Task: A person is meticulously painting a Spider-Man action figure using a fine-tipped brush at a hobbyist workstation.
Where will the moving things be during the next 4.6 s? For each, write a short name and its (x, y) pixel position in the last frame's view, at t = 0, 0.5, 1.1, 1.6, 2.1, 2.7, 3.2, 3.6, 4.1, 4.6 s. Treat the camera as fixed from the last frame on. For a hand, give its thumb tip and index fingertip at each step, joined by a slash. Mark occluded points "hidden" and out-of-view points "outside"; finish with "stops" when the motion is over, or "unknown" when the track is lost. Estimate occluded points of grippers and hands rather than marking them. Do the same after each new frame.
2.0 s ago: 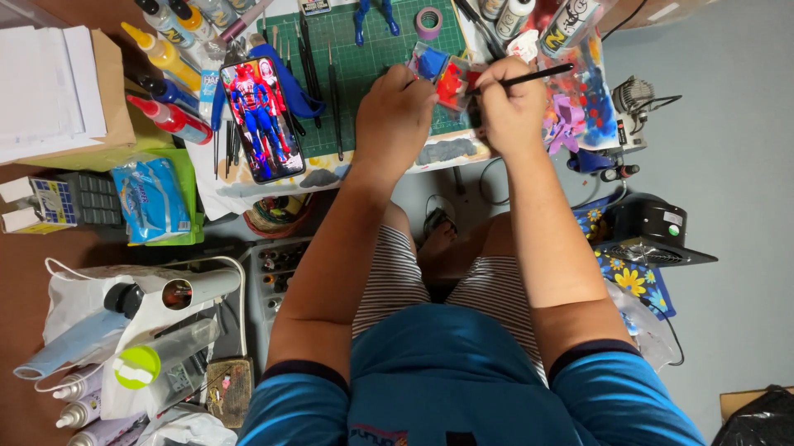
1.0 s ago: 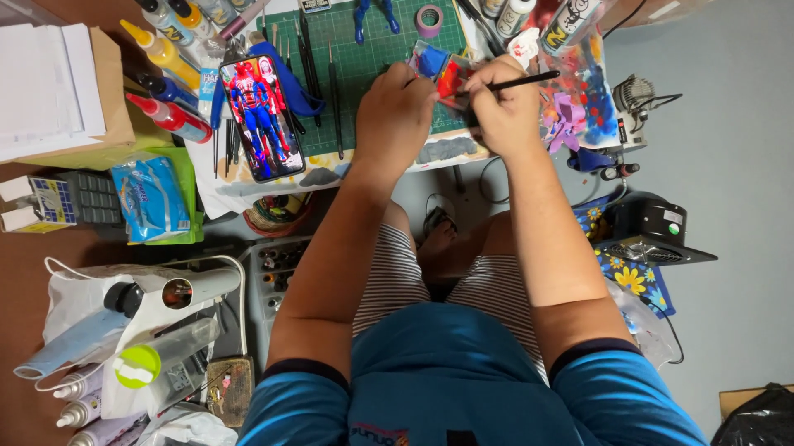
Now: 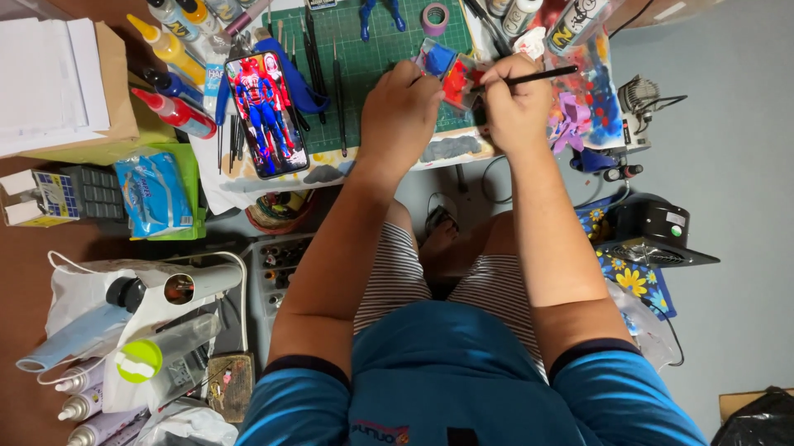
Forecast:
black fine-tipped paintbrush: (525, 78) (515, 82) (533, 76) (538, 74) (566, 86) (568, 97) (565, 108) (572, 112) (564, 103) (515, 95)
Spider-Man action figure: (381, 11) (381, 11) (381, 11) (381, 11) (381, 11) (381, 11) (381, 11) (381, 11) outside outside
left hand: (431, 95)/(428, 99) (430, 96)/(426, 100) (432, 96)/(430, 96) (434, 96)/(433, 93) (428, 96)/(433, 90) (428, 96)/(429, 97) (430, 95)/(430, 93) (399, 68)/(403, 65) (376, 19)/outside (377, 15)/(372, 2)
right hand: (497, 82)/(484, 82) (488, 85)/(474, 89) (500, 78)/(490, 81) (507, 75)/(499, 78) (546, 74)/(541, 74) (562, 83)/(551, 86) (557, 91)/(546, 95) (567, 92)/(555, 97) (556, 88)/(546, 89) (491, 89)/(485, 91)

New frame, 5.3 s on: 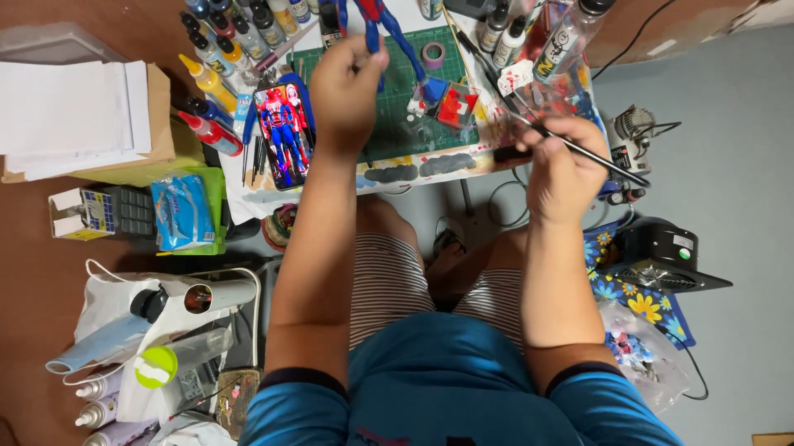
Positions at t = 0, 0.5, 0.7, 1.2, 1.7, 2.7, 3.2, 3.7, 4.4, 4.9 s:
black fine-tipped paintbrush: (573, 147) (637, 347) (635, 401) (621, 432) (605, 436) (593, 432) (598, 435) (593, 432) (591, 428) (598, 436)
Spider-Man action figure: (373, 20) (410, 173) (416, 222) (409, 273) (404, 280) (400, 276) (399, 273) (400, 270) stops
left hand: (379, 55)/(382, 73) (451, 193)/(449, 191) (461, 229)/(460, 226) (456, 276)/(462, 259) (451, 280)/(458, 263) (445, 277)/(451, 260) (447, 274)/(453, 258) stops
right hand: (547, 137)/(550, 127) (583, 328)/(587, 316) (578, 371)/(585, 356) (551, 397)/(557, 376) (535, 389)/(536, 375) (528, 385)/(526, 373) (527, 391)/(525, 375) (526, 386)/(524, 373) (524, 382)/(522, 370) (526, 392)/(525, 376)

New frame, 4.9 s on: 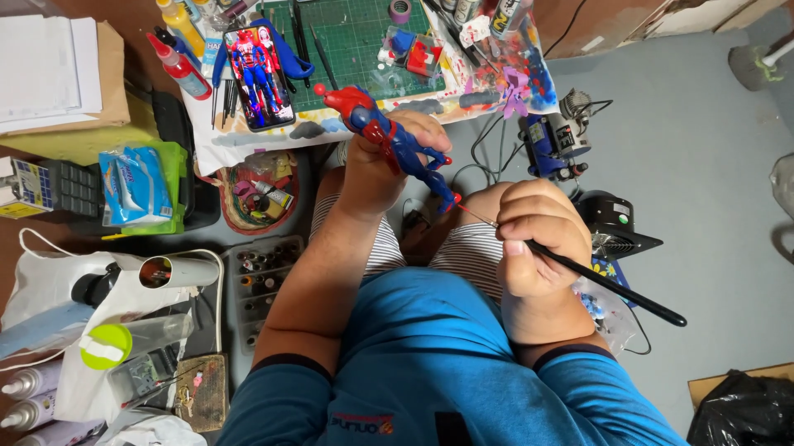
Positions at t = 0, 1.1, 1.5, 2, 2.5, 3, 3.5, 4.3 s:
black fine-tipped paintbrush: (569, 264) (566, 263) (565, 262) (612, 235) (519, 213) (503, 185) (477, 179) (493, 91)
Spider-Man action figure: (387, 138) (386, 138) (385, 139) (425, 142) (432, 108) (455, 116) (423, 104) (335, 65)
left hand: (428, 155)/(433, 144) (426, 156)/(430, 145) (425, 156)/(430, 145) (437, 153)/(435, 145) (449, 145)/(440, 141) (458, 138)/(454, 132) (444, 142)/(434, 145) (359, 100)/(355, 85)
right hand: (506, 239)/(503, 234) (504, 240)/(501, 233) (505, 240)/(502, 232) (583, 219)/(572, 215) (490, 174)/(503, 176) (453, 163)/(486, 160) (437, 154)/(468, 162) (462, 76)/(461, 70)

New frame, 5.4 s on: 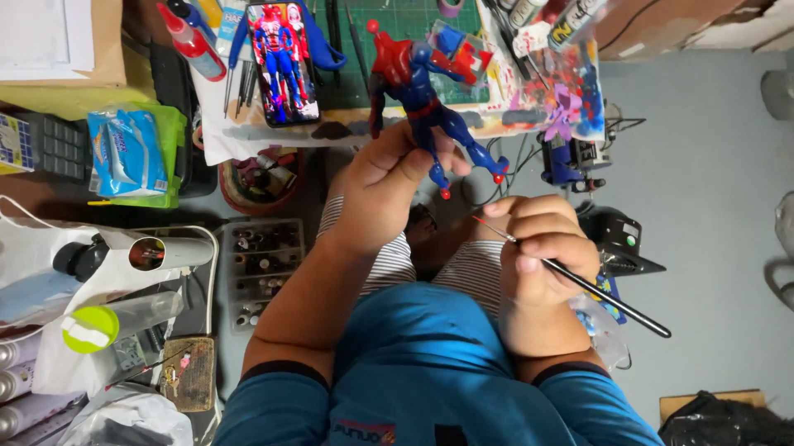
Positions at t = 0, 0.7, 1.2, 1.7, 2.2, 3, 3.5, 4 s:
black fine-tipped paintbrush: (568, 275) (578, 342) (568, 341) (566, 339) (570, 339) (563, 334) stops
Spider-Man action figure: (422, 102) (467, 144) (464, 149) (467, 153) (468, 153) (469, 152) stops
left hand: (429, 151)/(449, 150) (455, 200)/(478, 196) (467, 205)/(486, 193) (467, 208)/(487, 201) (470, 208)/(490, 199) (470, 205)/(492, 200) (472, 199)/(492, 193) (471, 199)/(492, 190)
right hand: (520, 260)/(526, 250) (531, 312)/(531, 295) (524, 306)/(526, 291) (520, 300)/(521, 288) (522, 300)/(525, 288) (516, 293)/(519, 281) stops

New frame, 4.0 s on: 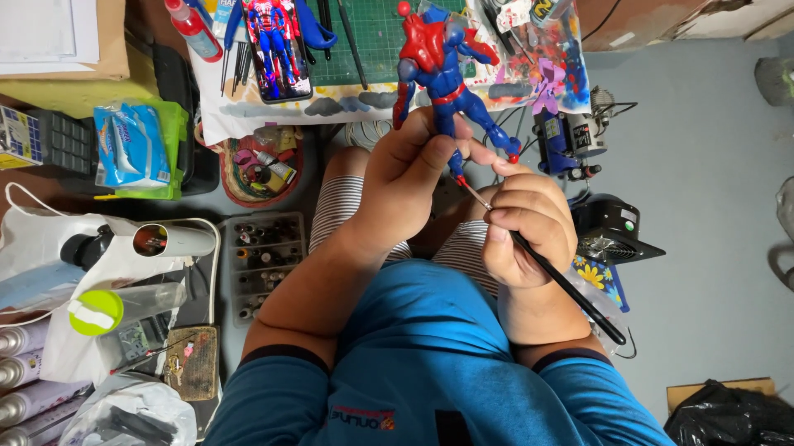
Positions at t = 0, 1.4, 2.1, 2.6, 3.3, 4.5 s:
Spider-Man action figure: (445, 88) (446, 88) (457, 93) (460, 95) (459, 94) (466, 94)
left hand: (449, 139)/(469, 133) (449, 139)/(469, 137) (456, 142)/(479, 138) (456, 139)/(477, 137) (456, 140)/(474, 137) (466, 143)/(469, 142)

